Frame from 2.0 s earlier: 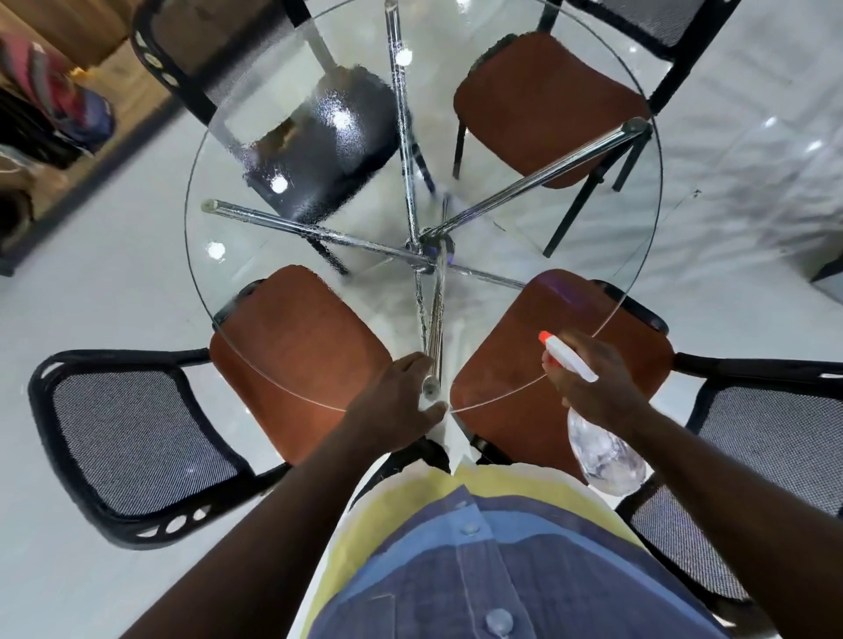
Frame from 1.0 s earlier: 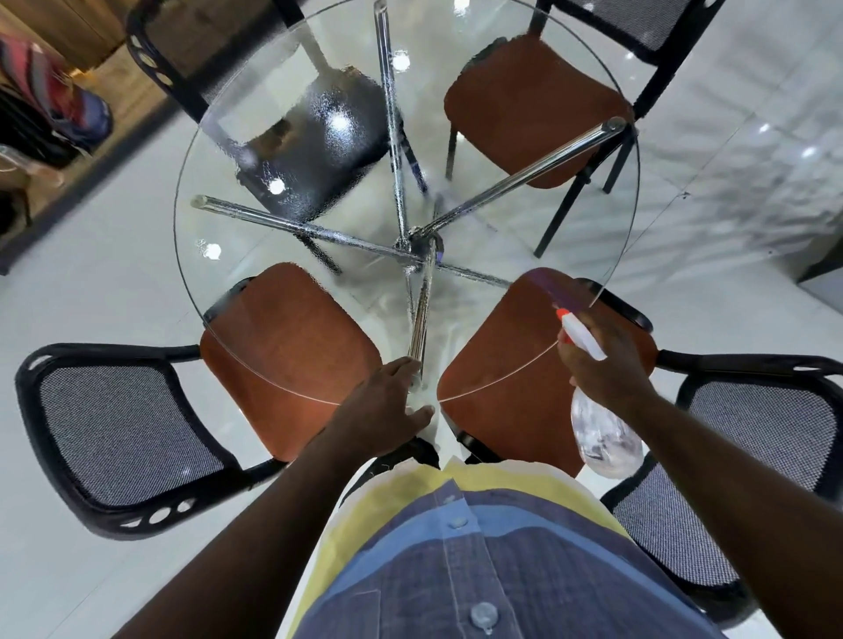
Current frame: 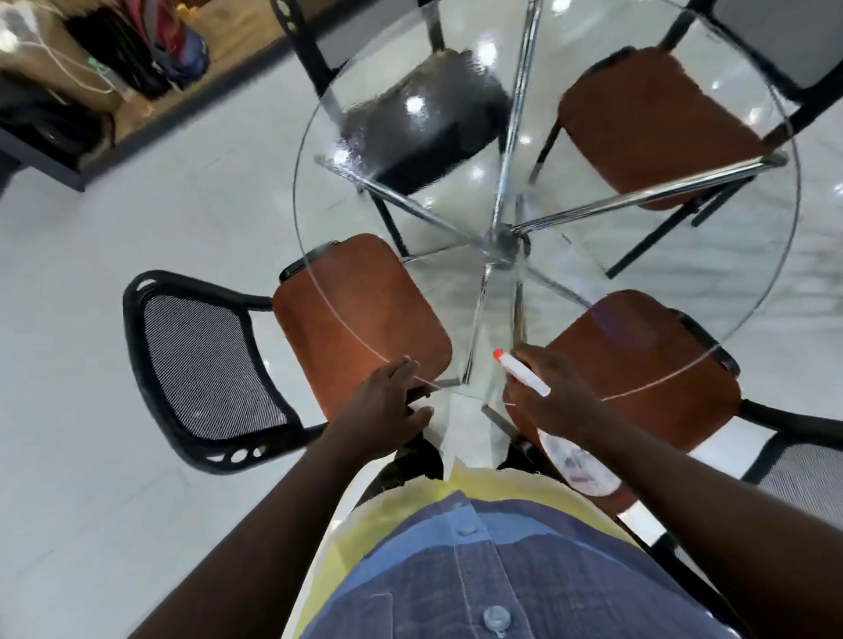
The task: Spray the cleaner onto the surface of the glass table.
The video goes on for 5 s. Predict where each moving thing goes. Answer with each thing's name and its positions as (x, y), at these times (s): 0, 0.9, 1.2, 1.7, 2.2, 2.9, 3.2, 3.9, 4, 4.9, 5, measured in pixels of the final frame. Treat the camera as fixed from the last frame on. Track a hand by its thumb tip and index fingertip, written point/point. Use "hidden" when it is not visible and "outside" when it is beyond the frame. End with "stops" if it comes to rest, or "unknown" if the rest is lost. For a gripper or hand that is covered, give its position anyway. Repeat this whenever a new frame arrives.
clear spray bottle with white and red trigger: (560, 432) (410, 370) (494, 417) (662, 452) (758, 419) (753, 415) (748, 470) outside outside hidden hidden
left hand: (430, 409)/(412, 360) (355, 396)/(359, 337) (396, 375)/(402, 317) (520, 360)/(534, 295) (567, 359)/(573, 291) (571, 377)/(567, 307) (579, 386)/(593, 318) (649, 508)/(717, 426) (715, 588)/(811, 506) unknown
right hand: (515, 385)/(516, 383) (382, 321)/(388, 321) (470, 357)/(473, 356) (653, 375)/(653, 370) (744, 337)/(736, 321) (744, 341)/(744, 332) (744, 388)/(738, 376) outside outside unknown

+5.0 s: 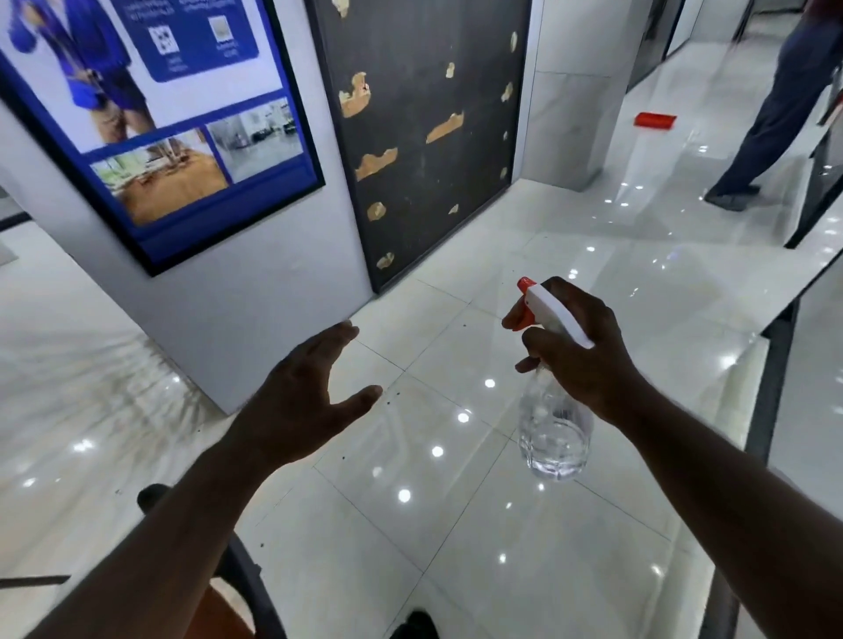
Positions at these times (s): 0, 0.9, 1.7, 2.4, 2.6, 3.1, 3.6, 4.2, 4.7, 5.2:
clear spray bottle with white and red trigger: (555, 391) (337, 211) (69, 287) outside outside outside outside outside outside outside
left hand: (378, 389)/(356, 323) (251, 231)/(221, 208) outside outside outside outside outside outside outside outside
right hand: (524, 332)/(519, 310) (309, 195)/(300, 190) (19, 296)/outside outside outside outside outside outside outside outside

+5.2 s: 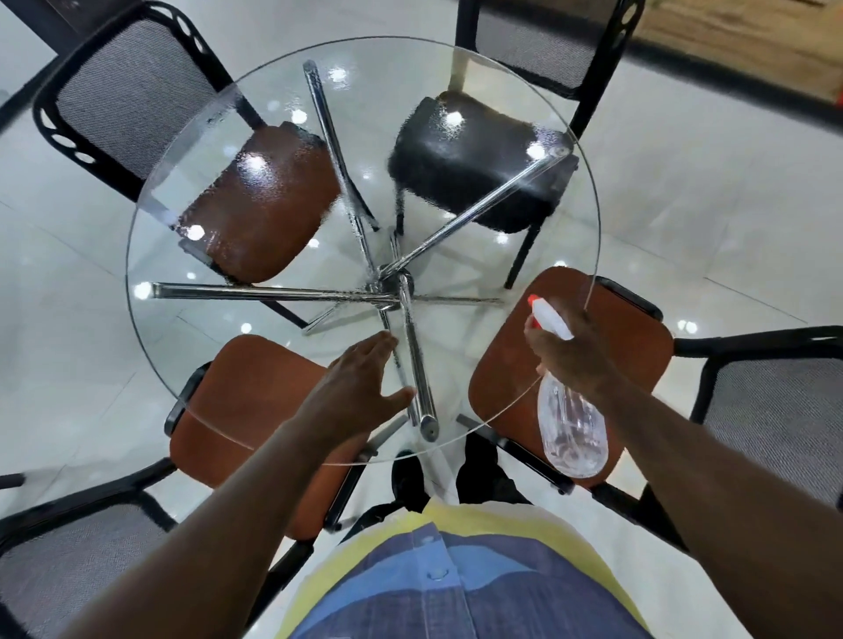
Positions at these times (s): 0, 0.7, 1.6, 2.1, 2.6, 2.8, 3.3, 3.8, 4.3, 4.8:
clear spray bottle with white and red trigger: (566, 395) (590, 331) (431, 346) (418, 432) (584, 500) outside outside outside outside outside
left hand: (414, 388)/(394, 332) (445, 346)/(421, 297) (308, 387)/(267, 335) (284, 449)/(251, 389) (445, 477)/(427, 395) (697, 547)/(699, 438) outside outside outside outside
right hand: (533, 327)/(535, 309) (548, 269)/(547, 262) (361, 312)/(361, 302) (346, 400)/(347, 394) (568, 445)/(577, 409) outside outside unknown

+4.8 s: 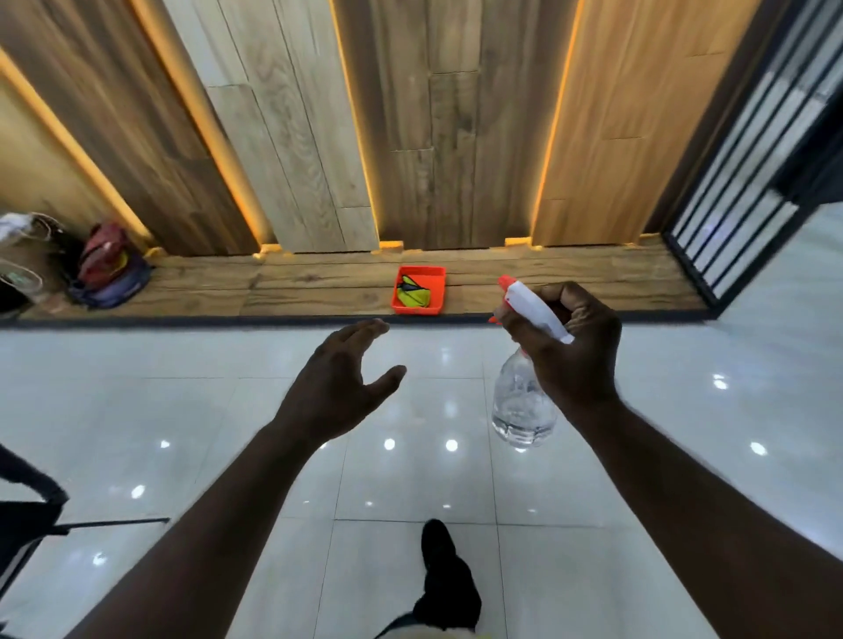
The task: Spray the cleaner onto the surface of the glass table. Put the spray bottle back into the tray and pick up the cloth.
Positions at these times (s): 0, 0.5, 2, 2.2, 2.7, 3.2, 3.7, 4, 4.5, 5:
clear spray bottle with white and red trigger: (524, 372) (470, 216) (422, 250) (424, 259) stops
green and grey cleaning cloth: (414, 294) (414, 294) (414, 294) (414, 294) (414, 294) (406, 286) (386, 208) (369, 166) (331, 120) (308, 96)
left hand: (402, 370)/(385, 321) (402, 224)/(391, 201) (396, 248)/(391, 250) (401, 258)/(397, 259) (401, 261)/(397, 263) (388, 276)/(386, 279) (385, 205)/(386, 212) (362, 170)/(364, 168) (311, 118)/(305, 115) (289, 87)/(283, 88)
right hand: (502, 306)/(521, 302) (446, 174)/(456, 165) (422, 240)/(424, 241) (424, 249)/(427, 250) (415, 266)/(415, 263) (412, 290)/(413, 287) (386, 211)/(387, 207) (364, 163)/(370, 162) (345, 105)/(345, 92) (321, 68)/(311, 60)

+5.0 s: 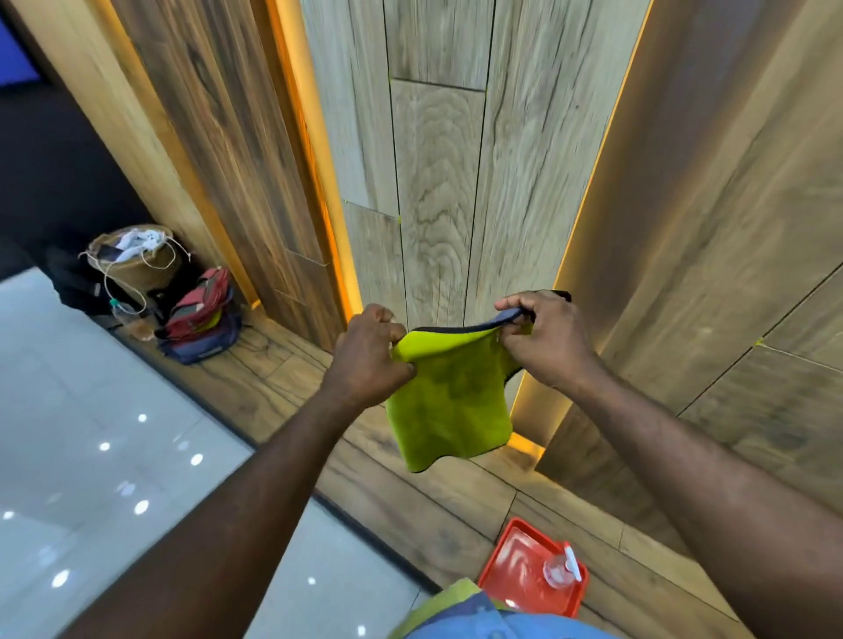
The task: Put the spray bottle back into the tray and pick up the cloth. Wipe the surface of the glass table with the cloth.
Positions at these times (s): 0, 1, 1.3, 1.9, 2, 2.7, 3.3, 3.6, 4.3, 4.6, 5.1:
green and grey cleaning cloth: (452, 385) (457, 301) (467, 427) (481, 422) (459, 466) outside outside outside outside hidden hidden
left hand: (415, 370)/(406, 354) (315, 239)/(334, 259) (438, 384)/(448, 388) (467, 400)/(460, 369) (444, 436)/(435, 402) outside unknown
right hand: (511, 333)/(497, 311) (569, 260)/(576, 255) (520, 451)/(538, 430) (512, 419)/(481, 446) (488, 448)/(460, 458) outside outside outside outside unknown

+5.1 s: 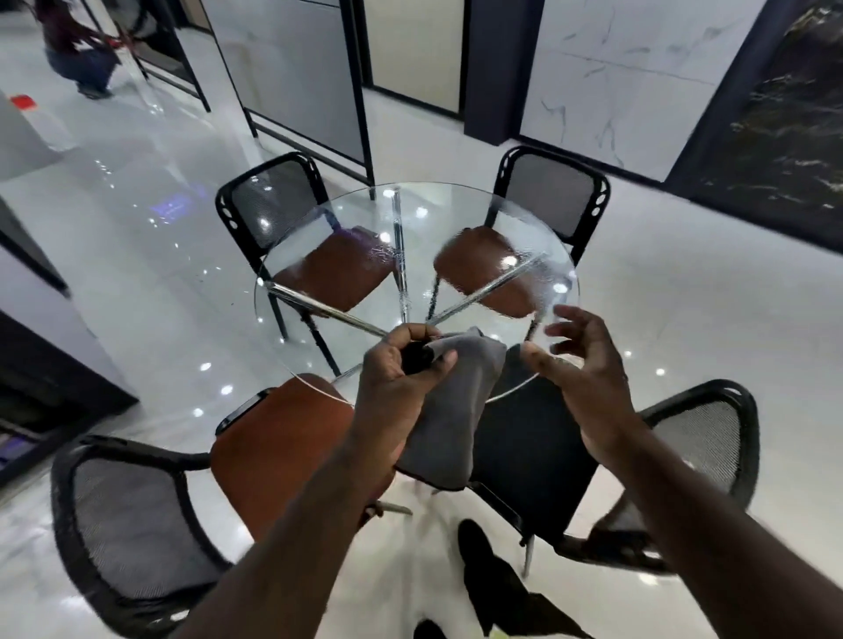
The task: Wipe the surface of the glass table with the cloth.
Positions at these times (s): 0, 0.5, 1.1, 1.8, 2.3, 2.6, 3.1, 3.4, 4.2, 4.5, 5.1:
green and grey cleaning cloth: (448, 406) (411, 317) (345, 316) (359, 365) (386, 378) (322, 345) (352, 343) (299, 327) (358, 303) (354, 325) (369, 323)
left hand: (449, 355)/(442, 337) (365, 286)/(370, 279) (331, 295)/(327, 298) (330, 360)/(318, 364) (292, 377)/(301, 383) (260, 389)/(298, 388) (264, 381)/(304, 382) (272, 375)/(307, 380) (323, 359)/(295, 343) (330, 363)/(302, 347) (331, 360)/(303, 344)
right hand: (512, 347)/(533, 318) (452, 277)/(434, 288) (367, 311)/(377, 285) (364, 376)/(362, 347) (378, 406)/(355, 391) (306, 363)/(285, 353) (335, 366)/(318, 348) (288, 339)/(270, 327) (347, 314)/(334, 296) (335, 344)/(318, 332) (359, 338)/(340, 323)

